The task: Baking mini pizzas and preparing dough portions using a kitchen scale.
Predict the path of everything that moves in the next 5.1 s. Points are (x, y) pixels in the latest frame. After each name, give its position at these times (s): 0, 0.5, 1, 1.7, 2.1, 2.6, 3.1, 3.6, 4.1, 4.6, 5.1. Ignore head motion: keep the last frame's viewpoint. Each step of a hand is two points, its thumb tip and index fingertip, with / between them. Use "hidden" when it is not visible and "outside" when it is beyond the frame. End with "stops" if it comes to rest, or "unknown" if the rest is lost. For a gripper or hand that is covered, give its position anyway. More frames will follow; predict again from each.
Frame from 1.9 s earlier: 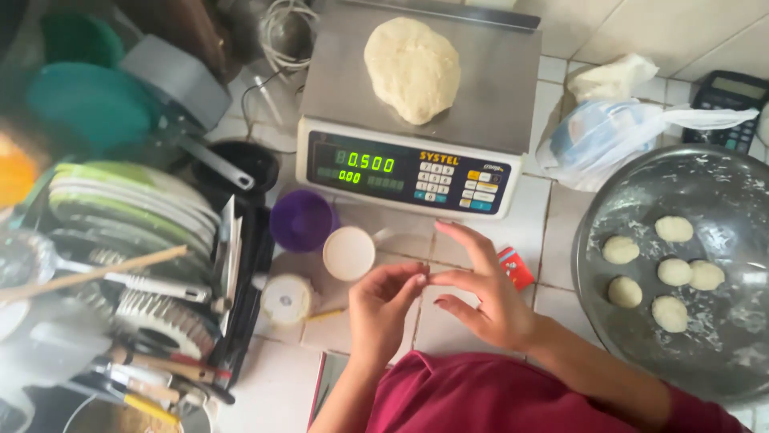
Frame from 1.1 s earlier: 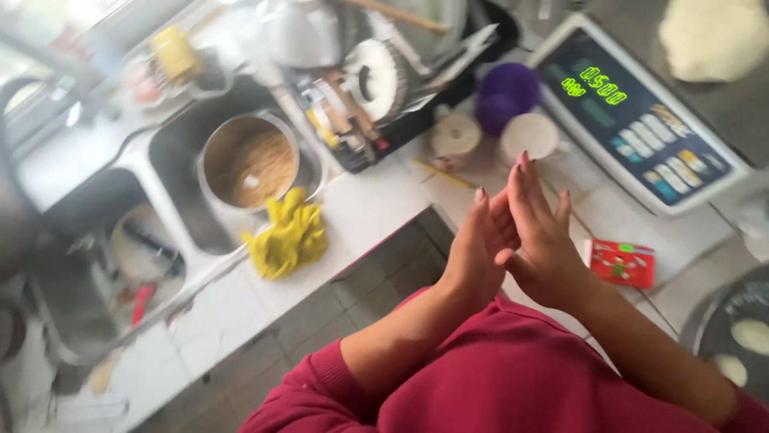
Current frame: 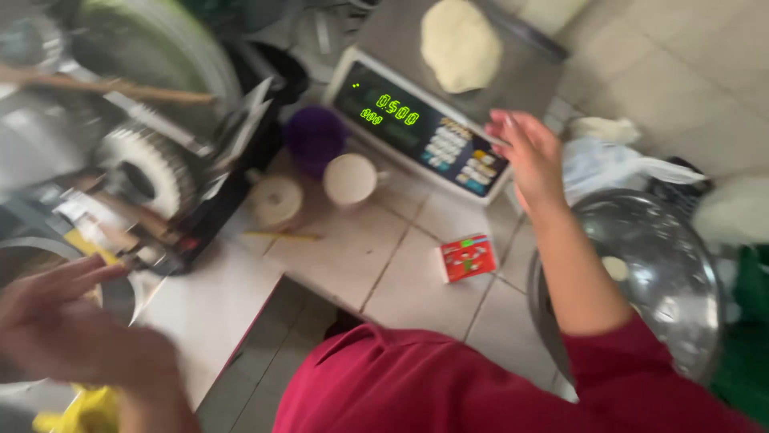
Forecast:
large piece of dough: (460, 46) (495, 41) outside outside outside outside outside outside outside outside outside
left hand: (40, 306)/(51, 280) (500, 1)/outside outside outside outside outside outside outside outside outside outside
right hand: (511, 121)/(499, 116) (555, 13)/(546, 44) outside outside outside outside outside outside outside outside outside

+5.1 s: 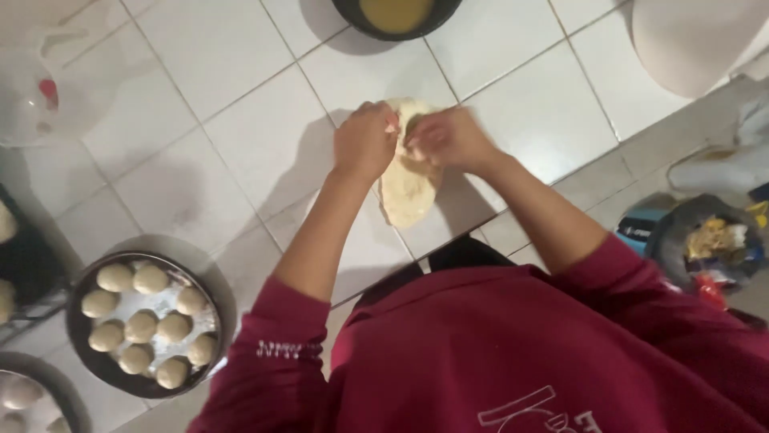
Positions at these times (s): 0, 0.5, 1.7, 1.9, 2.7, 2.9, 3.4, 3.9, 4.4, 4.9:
large piece of dough: (408, 166) (396, 169) (414, 144) (421, 160) (418, 164) (412, 176) (414, 186) (410, 192) (404, 197) (407, 245)
left hand: (389, 136)/(391, 137) (396, 168)/(394, 160) (406, 150)/(405, 146) (402, 129)/(393, 131) (402, 156)/(399, 159) (409, 184)/(401, 179) (420, 204)/(415, 203) (392, 210)/(387, 211) (386, 161)/(368, 148) (391, 237)/(376, 208)
right hand: (418, 146)/(420, 141) (403, 184)/(404, 166) (410, 151)/(415, 151) (453, 113)/(451, 119) (431, 164)/(436, 153) (420, 180)/(427, 176) (426, 199)/(433, 202) (434, 196)/(437, 199) (425, 155)/(425, 147) (436, 226)/(417, 206)

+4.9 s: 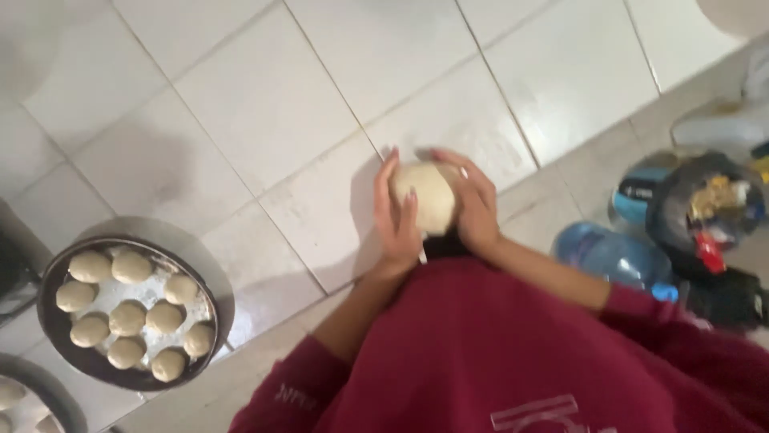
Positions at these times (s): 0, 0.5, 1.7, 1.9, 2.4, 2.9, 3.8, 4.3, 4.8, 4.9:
large piece of dough: (425, 198) (453, 193) outside outside outside outside outside outside outside hidden
left hand: (412, 188)/(397, 155) (390, 194)/(378, 161) outside outside outside outside outside outside outside outside
right hand: (459, 180)/(439, 158) (463, 133)/(426, 146) outside outside outside outside outside outside outside outside

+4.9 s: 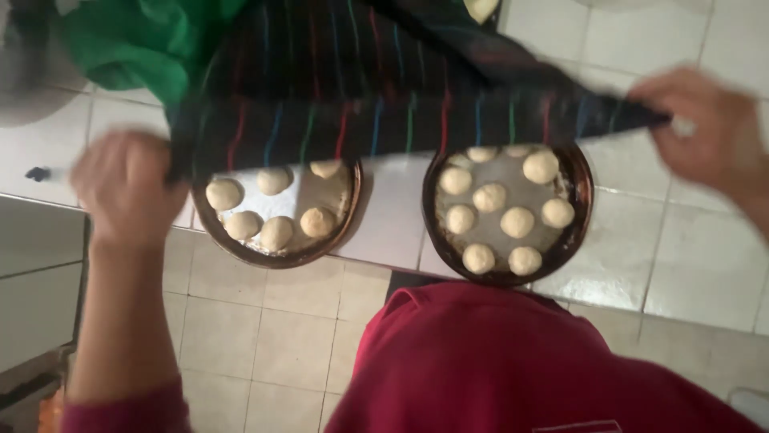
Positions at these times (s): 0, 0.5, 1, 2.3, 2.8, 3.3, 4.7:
black striped cloth: (384, 90) (355, 126) (390, 155) (436, 202) stops
green cloth: (144, 42) (144, 42) (144, 42) outside (359, 17) (303, 34) (169, 79)
left hand: (165, 139)/(153, 157) (151, 259)/(148, 277) (156, 266)/(158, 279) (264, 114)/(241, 96) (312, 164)/(246, 144) (311, 225)/(317, 211) outside
right hand: (642, 116)/(632, 105) (554, 151)/(565, 133) unknown

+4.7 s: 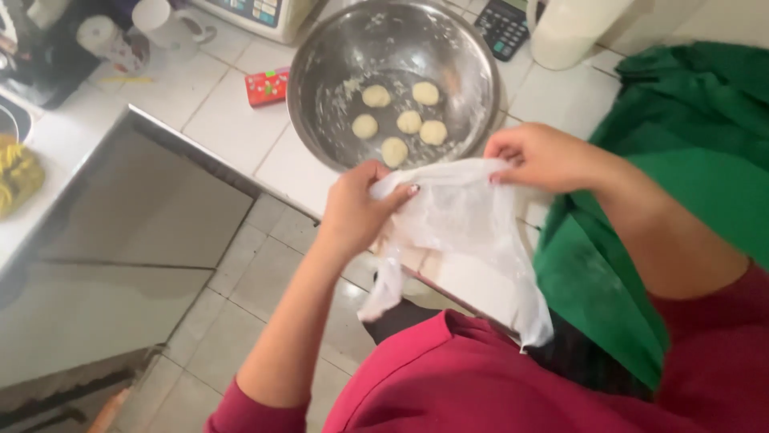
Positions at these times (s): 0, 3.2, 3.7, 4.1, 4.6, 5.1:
translucent white plastic bag: (457, 229) (344, 102) stops
small dough ball: (410, 121) (550, 162) (540, 178) (544, 158) (549, 173) (544, 162)
right hand: (498, 184)/(492, 163) (547, 146)/(547, 156) (532, 152)/(533, 158) (543, 141)/(540, 156) (540, 151)/(538, 157) (533, 146)/(538, 146)

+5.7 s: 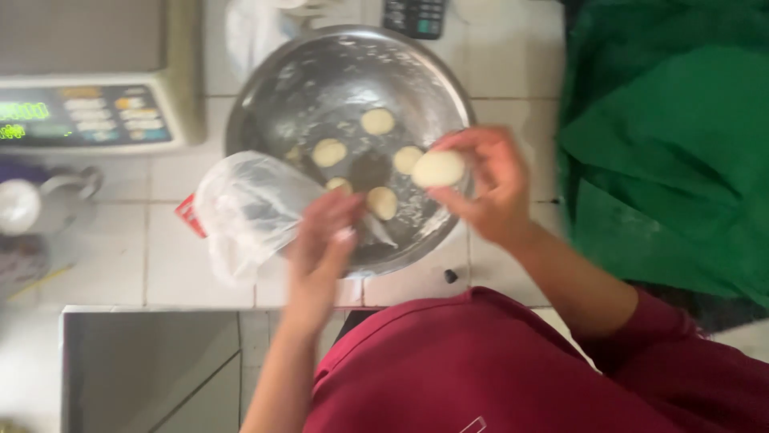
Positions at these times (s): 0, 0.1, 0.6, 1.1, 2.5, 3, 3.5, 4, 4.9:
small dough ball: (439, 170) (379, 199) (373, 158) (377, 147) stops
small dough ball: (407, 160) (407, 160) (408, 152) (415, 151) (497, 155) (536, 130) (533, 135) (504, 126) (457, 127)
left hand: (350, 233)/(340, 195) (376, 219)/(369, 182) (384, 173)/(372, 143) (387, 163)/(379, 129) (341, 219)/(337, 210) (337, 223)/(335, 213) (344, 221)/(342, 213) (343, 225)/(341, 217) (441, 203)/(414, 155)
right hand: (431, 191)/(457, 141) (388, 226)/(391, 161) (414, 157)/(400, 141) (414, 155)/(409, 151) (499, 144)/(502, 139) (526, 125)/(545, 115) (505, 127)/(509, 128) (499, 112)/(504, 114) (531, 132)/(495, 102)

